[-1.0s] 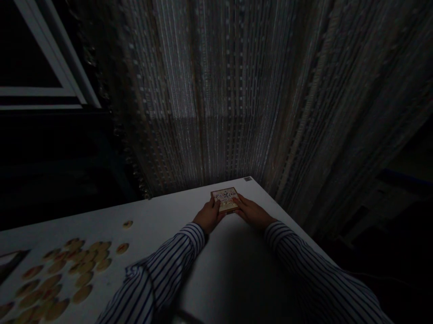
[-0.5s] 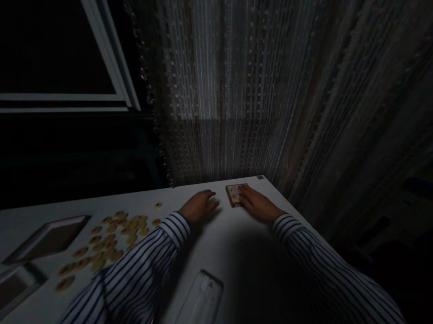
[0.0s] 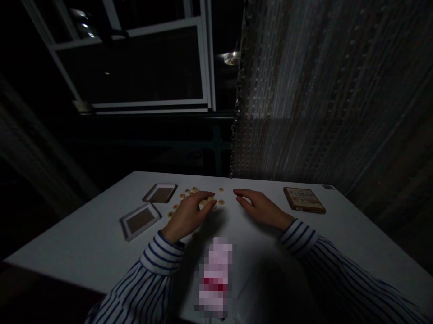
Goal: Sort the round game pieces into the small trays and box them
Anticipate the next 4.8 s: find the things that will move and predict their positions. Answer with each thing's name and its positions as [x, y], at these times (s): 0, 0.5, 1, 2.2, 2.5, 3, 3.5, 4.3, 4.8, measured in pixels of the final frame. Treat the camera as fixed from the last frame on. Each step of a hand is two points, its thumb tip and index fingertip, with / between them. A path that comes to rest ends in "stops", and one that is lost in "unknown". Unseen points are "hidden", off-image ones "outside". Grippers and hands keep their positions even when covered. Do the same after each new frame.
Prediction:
white square cardboard tray: [140, 221] [140, 221] [140, 221] [182, 193] [214, 197] [234, 216] [238, 220] stops
left hand: [215, 201]/[216, 195] [126, 226]/[121, 222] [116, 233]/[113, 230] [160, 208]/[162, 199] [193, 209]/[196, 198] [217, 224]/[221, 215] [221, 227]/[228, 217] [177, 219]/[177, 212] [171, 225]/[170, 221]
right hand: [239, 199]/[232, 192] [186, 202]/[185, 206] [160, 209]/[163, 214] [196, 196]/[195, 193] [228, 202]/[227, 200] [249, 222]/[249, 223] [254, 226]/[252, 229] [226, 214]/[225, 218] [177, 217]/[179, 221]

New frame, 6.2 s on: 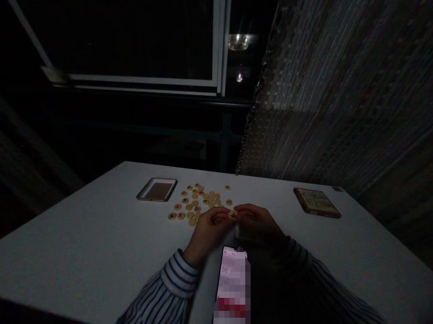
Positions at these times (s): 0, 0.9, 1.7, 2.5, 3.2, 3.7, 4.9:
left hand: [234, 220]/[231, 212] [247, 221]/[252, 219] [242, 241]/[244, 236] [242, 239]/[241, 243] [242, 239]/[241, 242] [242, 240]/[241, 243] [196, 237]/[199, 233]
right hand: [237, 217]/[233, 210] [253, 228]/[246, 222] [268, 234]/[265, 230] [268, 239]/[264, 235] [266, 238]/[265, 242] [265, 239]/[265, 243] [212, 221]/[212, 219]

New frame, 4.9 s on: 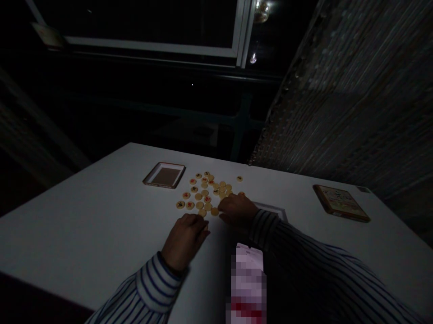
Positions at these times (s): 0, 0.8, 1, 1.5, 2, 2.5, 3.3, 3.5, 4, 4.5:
round wooden piece with red mark: [215, 212] [213, 207] [213, 211] hidden hidden hidden [237, 218] stops
round wooden piece with red mark: hidden hidden hidden [224, 210] [225, 207] [228, 212] [236, 208] [238, 207] [242, 204] [242, 204]
left hand: [207, 231]/[209, 226] [213, 215]/[212, 204] [216, 214]/[216, 208] [217, 217]/[211, 220] [220, 216]/[218, 210] [229, 212]/[228, 212] [224, 208]/[222, 208] [221, 203]/[223, 199] [234, 202]/[233, 196] [238, 204]/[239, 197]
right hand: [223, 215]/[223, 212] [214, 204]/[213, 206] [216, 207]/[214, 210] [225, 213]/[227, 208] [226, 208]/[225, 209] [232, 207]/[229, 210] [234, 202]/[234, 198] [233, 201]/[232, 198] [235, 195]/[232, 198] [241, 198]/[239, 197]

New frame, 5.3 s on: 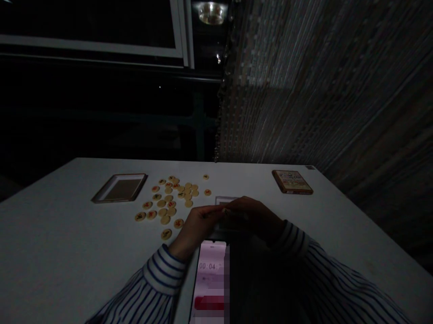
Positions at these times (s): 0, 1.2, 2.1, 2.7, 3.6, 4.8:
round wooden piece with red mark: hidden hidden hidden hidden [156, 220] [147, 235]
left hand: [225, 213]/[230, 206] [214, 219]/[217, 213] [214, 221]/[217, 213] [162, 219]/[165, 214] [146, 220]/[156, 221] [128, 207]/[133, 199]
right hand: [230, 216]/[223, 212] [239, 226]/[240, 226] [237, 223]/[239, 227] [205, 213]/[209, 216] [167, 216]/[165, 211] [153, 220]/[159, 215]

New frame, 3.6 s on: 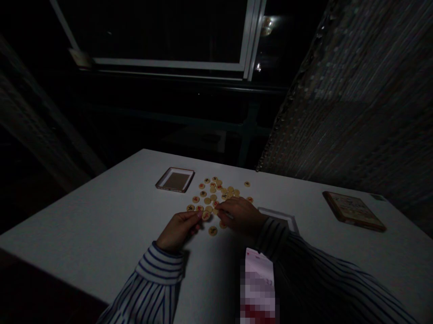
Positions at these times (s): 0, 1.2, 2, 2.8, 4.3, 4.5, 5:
round wooden piece with red mark: [206, 216] [199, 228] stops
round wooden piece with red mark: hidden hidden [205, 201] [215, 204] hidden hidden hidden
left hand: [203, 214]/[207, 217] [189, 199]/[190, 193] [195, 203]/[197, 193] [208, 213]/[211, 210] [218, 212]/[219, 205] [217, 213]/[218, 207] [221, 215]/[220, 214]
right hand: [219, 215]/[215, 209] [205, 215]/[207, 212] [207, 203]/[207, 203] [222, 201]/[221, 203] [221, 205]/[219, 207] [233, 199]/[232, 201] [233, 209]/[234, 206]

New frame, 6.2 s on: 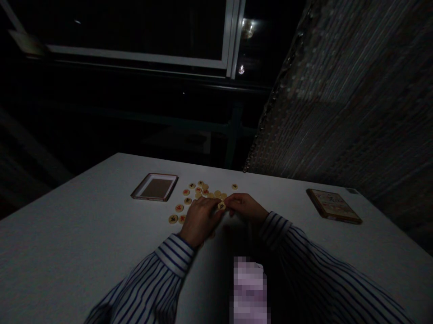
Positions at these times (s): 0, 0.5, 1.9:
round wooden piece with black mark: [221, 206] [246, 214] [258, 223]
left hand: [223, 210]/[223, 203] [246, 216]/[246, 212] [256, 221]/[253, 218]
right hand: [224, 203]/[224, 205] [249, 215]/[245, 214] [265, 226]/[259, 219]

